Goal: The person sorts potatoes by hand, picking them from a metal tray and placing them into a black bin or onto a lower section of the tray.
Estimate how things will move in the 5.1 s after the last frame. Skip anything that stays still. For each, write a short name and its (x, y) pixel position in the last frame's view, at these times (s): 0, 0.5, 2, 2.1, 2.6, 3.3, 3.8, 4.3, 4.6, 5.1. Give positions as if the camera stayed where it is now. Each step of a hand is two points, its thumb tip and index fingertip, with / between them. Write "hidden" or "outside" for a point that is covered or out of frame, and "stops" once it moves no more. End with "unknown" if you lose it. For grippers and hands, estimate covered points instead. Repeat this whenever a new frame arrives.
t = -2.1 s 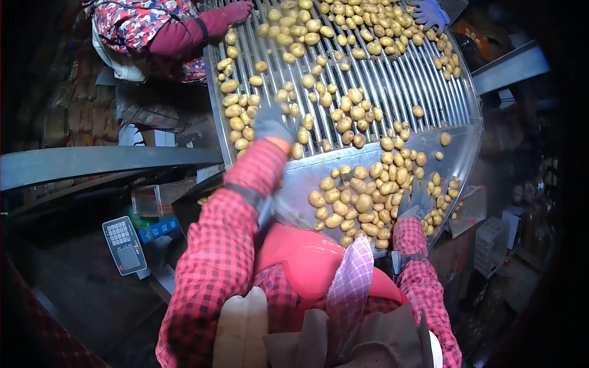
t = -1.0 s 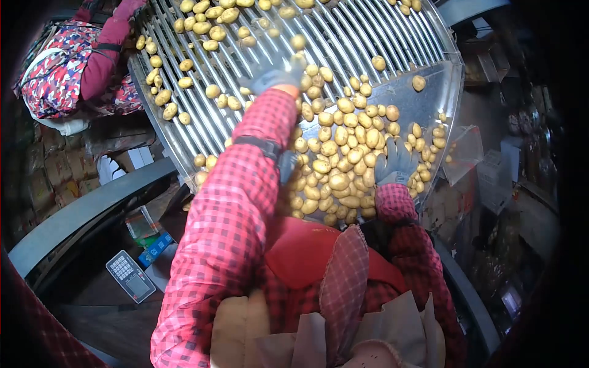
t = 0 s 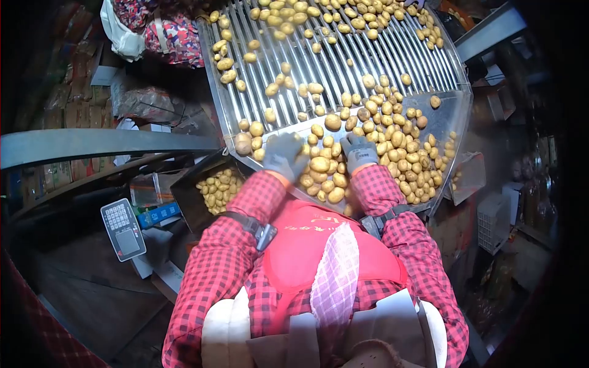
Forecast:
small yellow potato: hidden hidden hidden hidden hidden hidden hidden (437, 152) (481, 173) hidden
left hand: (304, 156)/(300, 143) (269, 143)/(259, 125) (325, 171)/(329, 159) (326, 171)/(330, 158) (325, 172)/(331, 156) stops
right hand: (350, 150)/(344, 142) (365, 160)/(365, 155) (437, 160)/(436, 158) (440, 164)/(442, 161) (431, 170)/(430, 168) (432, 140)/(434, 139) (423, 143)/(422, 139) (435, 153)/(438, 147) (474, 169)/(481, 168) (379, 152)/(383, 129)

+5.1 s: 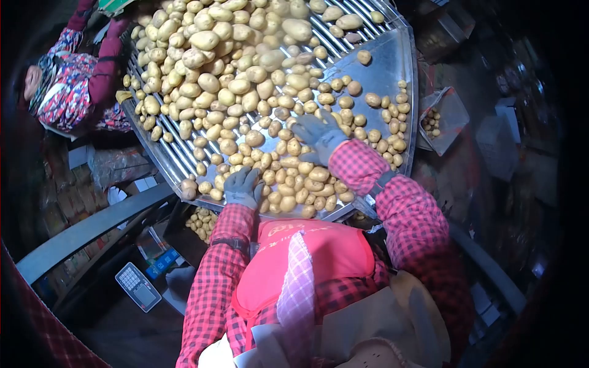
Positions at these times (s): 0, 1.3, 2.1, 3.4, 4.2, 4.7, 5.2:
round yellow potato: hidden hidden (274, 170) (270, 179) (253, 181) stops
pair of small potatoes: hidden hidden hidden hidden hidden (304, 56) (450, 114)
left hand: (262, 184)/(258, 170) (260, 182)/(254, 169) (279, 178)/(271, 156) (269, 194)/(264, 171) (245, 188)/(244, 185) stops
right hand: (306, 149)/(299, 123) (291, 134)/(287, 125) (273, 158)/(269, 165) (288, 153)/(283, 145) (332, 94)/(333, 88) (305, 61)/(301, 48) (450, 106)/(445, 103)

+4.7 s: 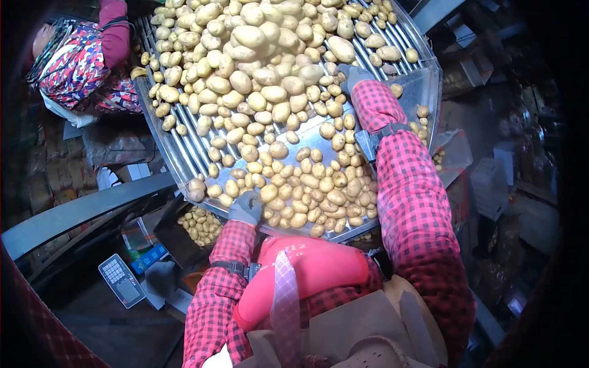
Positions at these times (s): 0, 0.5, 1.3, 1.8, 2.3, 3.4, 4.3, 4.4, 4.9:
pair of small potatoes: (341, 77) (460, 158) hidden hidden hidden hidden hidden hidden hidden
left hand: (258, 199)/(257, 198) (257, 198)/(257, 198) (261, 202)/(259, 198) (251, 206)/(250, 199) (227, 220)/(239, 222) (206, 242)/(215, 242) (179, 241)/(186, 235) (192, 232)/(197, 225) (282, 210)/(285, 198)
right hand: (341, 82)/(339, 68) (462, 150)/(458, 146) (326, 168)/(333, 143) (327, 162)/(332, 143) (263, 200)/(262, 187) (240, 164)/(256, 143) (301, 212)/(296, 196) (300, 210)/(295, 192) (354, 220)/(353, 199)

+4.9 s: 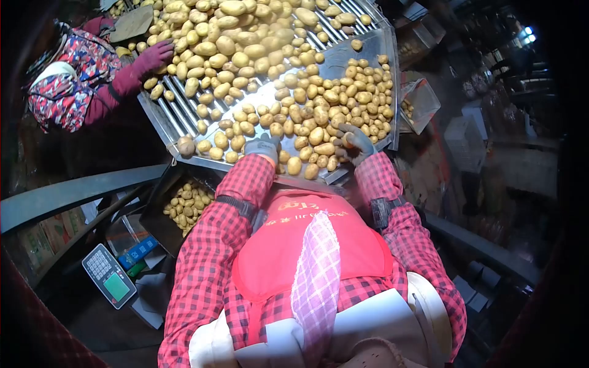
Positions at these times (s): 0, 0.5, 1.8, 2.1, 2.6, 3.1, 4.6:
handful of yellow potatoes: hidden hidden hidden (284, 159) (268, 194) (257, 211) (248, 196)
left hand: (273, 151)/(275, 141) (269, 142)/(274, 133) (241, 150)/(249, 152) (265, 146)/(291, 152) (258, 171)/(276, 172) (246, 182)/(268, 185) (226, 183)/(244, 183)
right hand: (346, 137)/(339, 125) (311, 116)/(313, 103) (312, 149)/(313, 134) (291, 157)/(288, 144) (292, 118)/(293, 102) (286, 132)/(286, 129) (254, 186)/(251, 168)

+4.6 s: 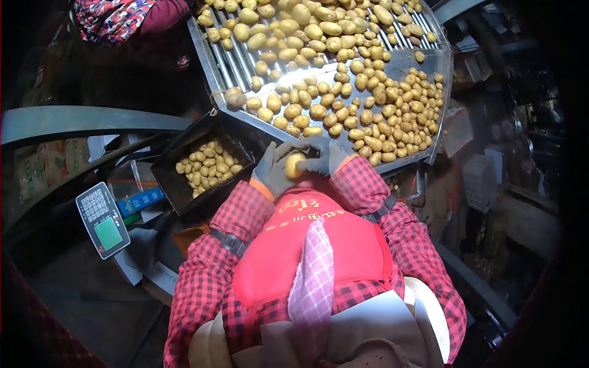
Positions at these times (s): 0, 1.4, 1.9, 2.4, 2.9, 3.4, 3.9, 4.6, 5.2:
handful of yellow potatoes: (294, 166) (254, 162) (197, 171) hidden hidden hidden hidden hidden hidden
pale oval potato: hidden hidden hidden (253, 148) (267, 137) (265, 166) (276, 162) hidden hidden
pair of yellow potatoes: hidden hidden hidden hidden hidden (328, 88) (286, 144) hidden hidden
left hand: (277, 146)/(294, 151) (246, 134)/(274, 133) (184, 172)/(194, 157) (244, 126)/(255, 134) (263, 113)/(270, 127) (263, 141)/(275, 140) (261, 121)/(290, 121) (190, 162)/(199, 154) (256, 125)/(272, 121)
right hand: (304, 157)/(304, 139) (258, 157)/(246, 140) (269, 113)/(264, 100) (319, 72)/(332, 60) (325, 111)/(328, 98) (329, 90)/(333, 78) (293, 144)/(294, 113) (357, 100)/(364, 86) (330, 139)/(340, 116)

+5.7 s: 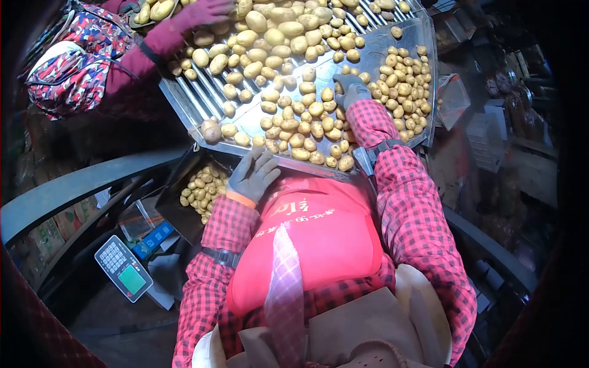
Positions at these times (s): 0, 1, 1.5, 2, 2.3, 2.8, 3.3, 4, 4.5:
handful of yellow potatoes: hidden (282, 177) (284, 170) (289, 168) (277, 178) (215, 194) hidden hidden hidden
left hand: (245, 158)/(260, 148) (266, 146)/(293, 151) (276, 150)/(286, 139) (269, 141)/(295, 141) (276, 147)/(301, 149) (190, 187)/(209, 175) (181, 203)/(192, 203) (240, 160)/(266, 169) (231, 167)/(252, 179)
right hand: (338, 93)/(335, 77) (334, 121)/(336, 112) (356, 124)/(357, 107) (339, 140)/(344, 123) (285, 181)/(276, 159) (338, 116)/(339, 104) (368, 109)/(374, 96) (388, 108)/(404, 104) (389, 88)/(404, 79)

